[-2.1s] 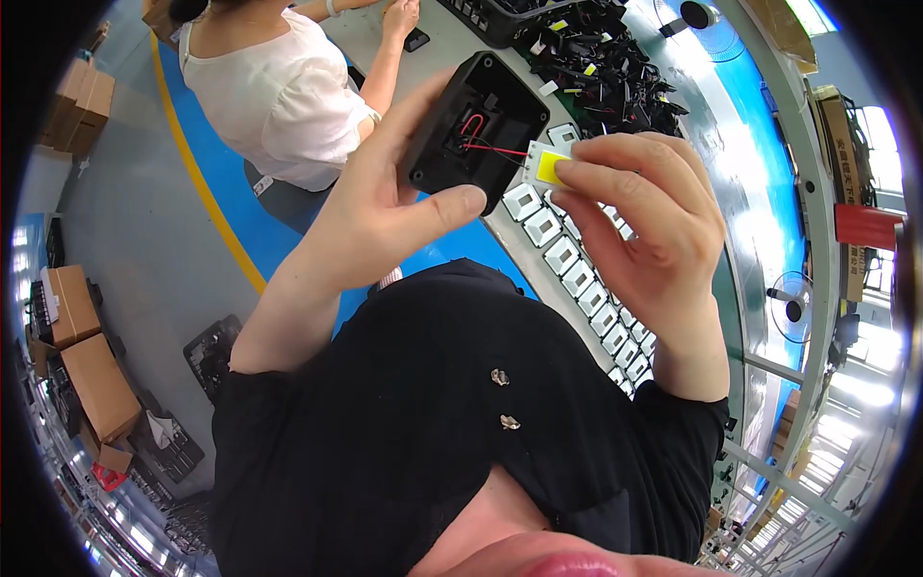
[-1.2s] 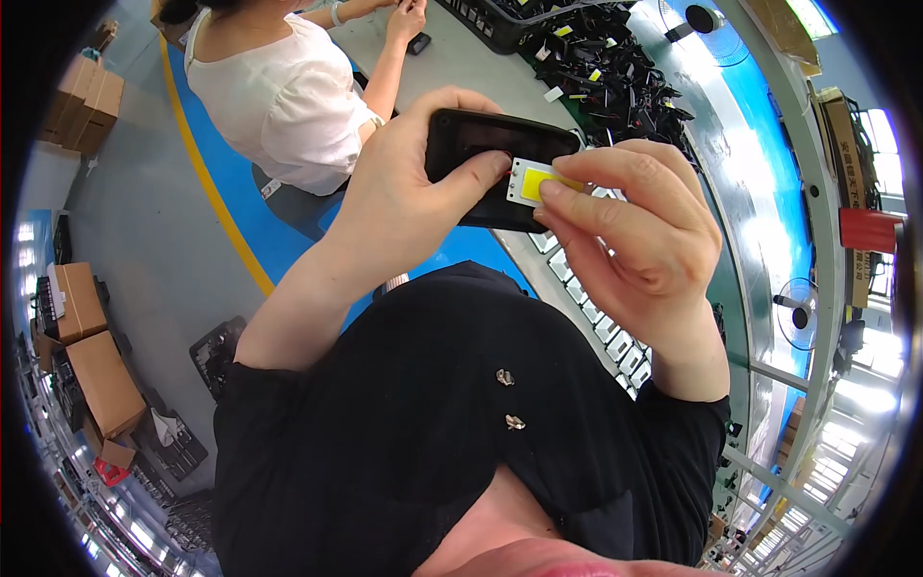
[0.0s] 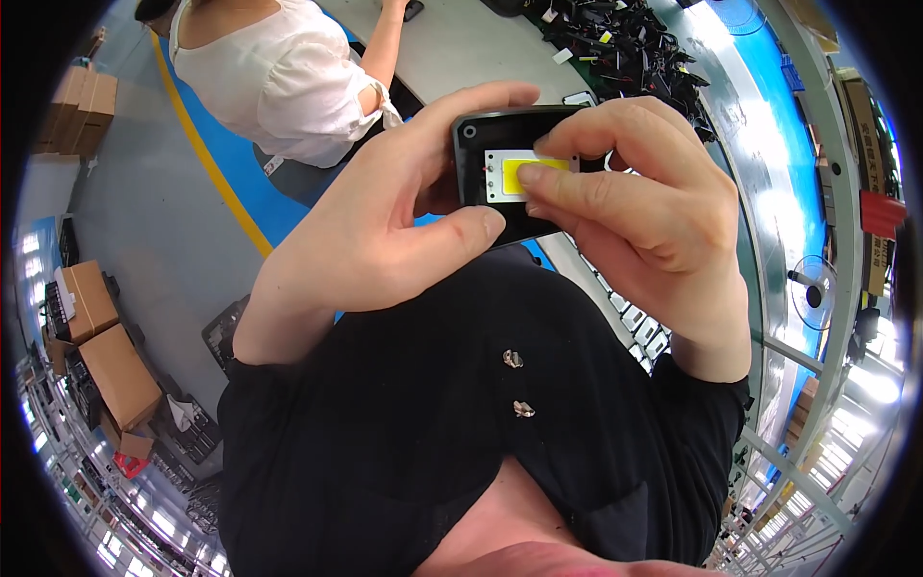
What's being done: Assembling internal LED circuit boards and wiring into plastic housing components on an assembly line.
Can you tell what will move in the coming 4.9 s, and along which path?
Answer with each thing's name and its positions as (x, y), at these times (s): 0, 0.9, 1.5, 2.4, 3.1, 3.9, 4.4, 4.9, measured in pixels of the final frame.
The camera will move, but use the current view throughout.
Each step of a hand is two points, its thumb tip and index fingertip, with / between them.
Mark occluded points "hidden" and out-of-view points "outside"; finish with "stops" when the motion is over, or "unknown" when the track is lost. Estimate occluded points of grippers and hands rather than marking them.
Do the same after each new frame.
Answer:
black lamp housing with wired LED board and cable: (519, 170) (504, 156) (505, 175) (498, 148) outside hidden hidden hidden
black lamp housing with wired LED board and cable: hidden hidden hidden hidden hidden (688, 144) (710, 148) (763, 196)
black lamp housing with wired LED board and cable: hidden hidden hidden hidden hidden (678, 143) (678, 143) (712, 197)
left hand: (504, 228)/(527, 100) (481, 174)/(500, 93) (495, 171)/(517, 112) (497, 167)/(511, 87) (354, 214)/(348, 186) (452, 231)/(447, 214) unknown
right hand: (559, 206)/(548, 177) (566, 151)/(563, 106) (512, 164)/(519, 152) (572, 157)/(543, 61) outside (659, 176)/(667, 181) (735, 156)/(727, 152) (798, 187)/(793, 180)

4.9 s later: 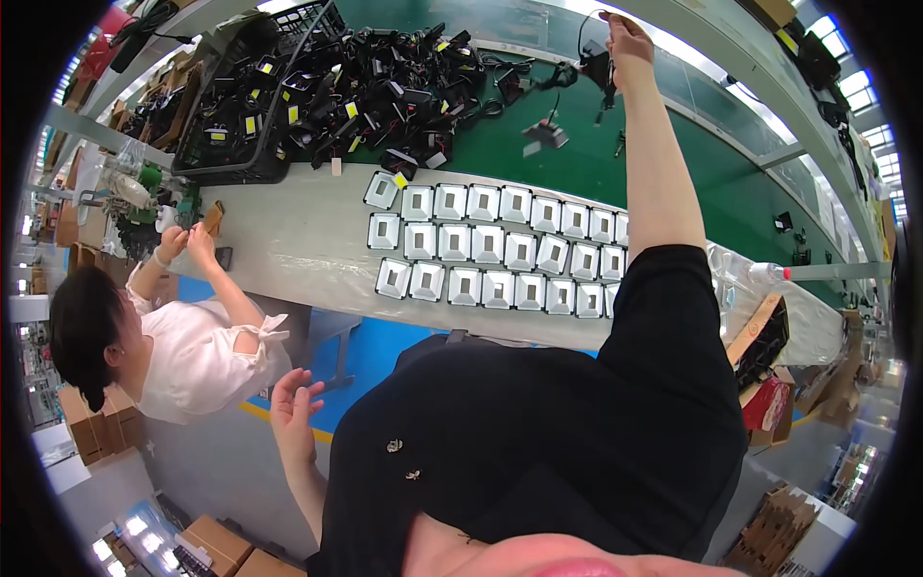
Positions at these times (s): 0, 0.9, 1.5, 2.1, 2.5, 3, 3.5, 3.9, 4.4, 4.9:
black lamp housing with wired LED board and cable: (596, 65) (580, 151) (587, 116) (580, 65) (418, 92) (252, 314) (232, 399) (237, 413) (247, 418) (243, 422)
black lamp housing with wired LED board and cable: (545, 134) (578, 129) (567, 133) (551, 87) (324, 339) (217, 442) (272, 490) (259, 479) stops
left hand: (303, 387)/(300, 371) (310, 398)/(306, 381) (320, 375)/(314, 359) (322, 356)/(319, 335) (317, 356)/(250, 294) (240, 419)/(208, 395) (182, 461)/(188, 427) (207, 462)/(203, 430) (204, 454)/(198, 423) (235, 469)/(195, 431)
right hand: (605, 17)/(594, 17) (616, 125)/(618, 128) (600, 123)/(595, 117) (593, 64)/(583, 66) (344, 189)/(318, 158) (197, 363)/(188, 343) (195, 407)/(188, 401) (213, 463)/(163, 438) (228, 431)/(208, 439) (245, 454)/(221, 458)

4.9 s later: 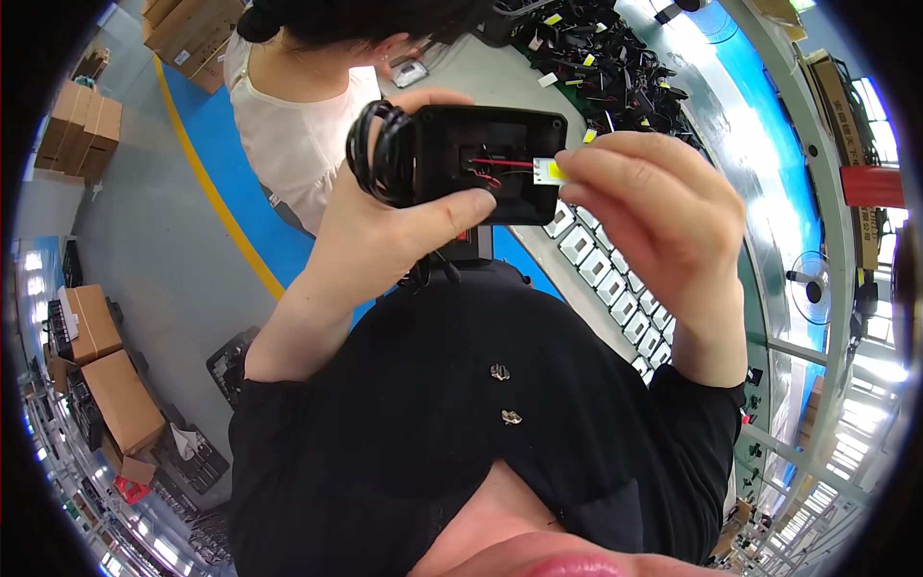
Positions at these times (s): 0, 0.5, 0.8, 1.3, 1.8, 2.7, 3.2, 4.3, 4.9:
black lamp housing with wired LED board and cable: (489, 164) (481, 167) (479, 171) (480, 176) (480, 174) (481, 163) (461, 133) (480, 126) (532, 144)
black lamp housing with wired LED board and cable: (467, 245) (452, 244) (447, 247) (446, 267) (450, 265) (457, 235) (479, 215) (489, 214) (468, 230)
left hand: (490, 195)/(467, 106) (484, 160)/(461, 107) (465, 163)/(457, 107) (443, 203)/(459, 106) (430, 202)/(438, 99) (446, 176)/(440, 116) (449, 149)/(412, 112) (464, 135)/(429, 87) (479, 168)/(464, 93)
right hand: (584, 191)/(581, 164) (573, 205)/(575, 177) (540, 217)/(540, 186) (503, 205)/(502, 173) (501, 208)/(490, 169) (494, 165)/(479, 150) (481, 128)/(469, 114) (499, 134)/(486, 95) (541, 134)/(529, 92)

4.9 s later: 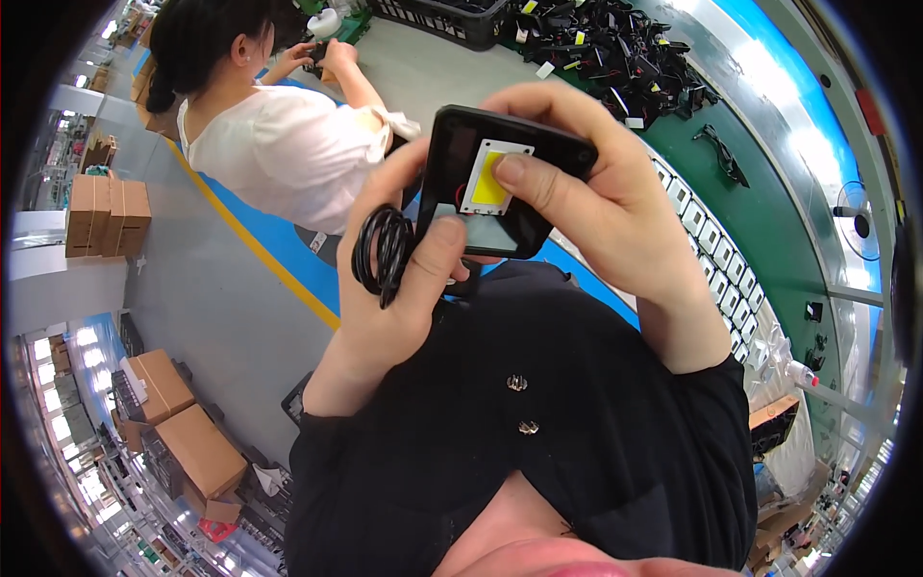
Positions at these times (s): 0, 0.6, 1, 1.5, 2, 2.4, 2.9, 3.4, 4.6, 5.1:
black lamp housing with wired LED board and cable: (500, 180) (500, 257) (507, 240) (559, 46) outside hidden hidden hidden hidden hidden
black lamp housing with wired LED board and cable: (461, 280) (489, 297) (508, 309) (407, 326) (397, 316) (397, 207) (407, 187) (440, 139) (385, 219) (387, 200)
left hand: (450, 223)/(424, 142) (509, 271)/(492, 182) (510, 260)/(497, 170) (363, 260)/(378, 237) (340, 288)/(355, 270) (244, 197)/(278, 158) (263, 122)/(312, 88) (337, 254)/(380, 167) (334, 214)/(401, 173) (397, 285)/(362, 141)
right hand: (502, 172)/(481, 126) (483, 248)/(463, 213) (506, 240)/(478, 195) (566, 29)/(563, 33) outside (397, 107)/(378, 104) (428, 234)/(404, 137) (477, 194)/(430, 154) (452, 174)/(419, 163) (477, 174)/(442, 161)

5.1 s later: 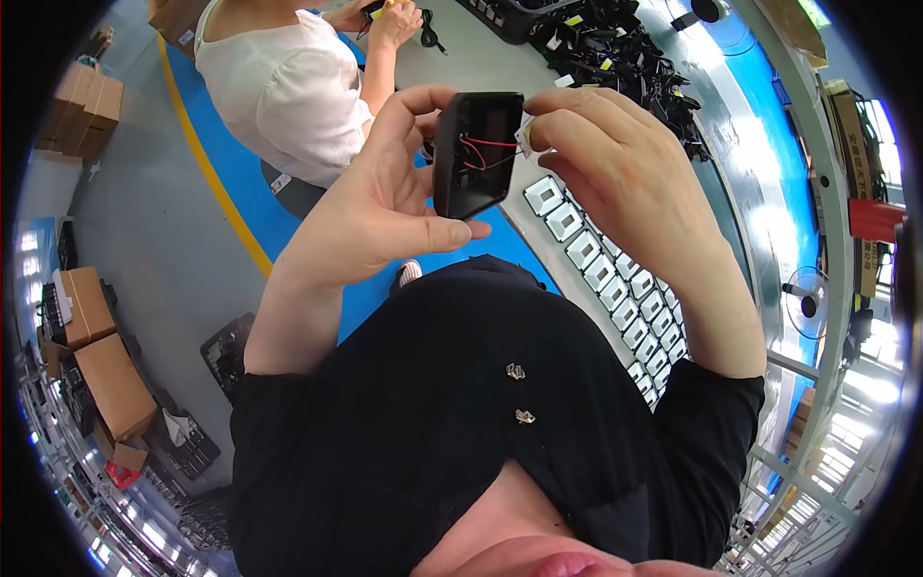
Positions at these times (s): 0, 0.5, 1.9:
black lamp housing with wired LED board and cable: (479, 154) (506, 178) (506, 165)
left hand: (470, 235)/(464, 92) (507, 254)/(512, 125) (503, 196)/(511, 97)
right hand: (559, 162)/(550, 141) (579, 168)/(568, 146) (545, 203)/(546, 179)

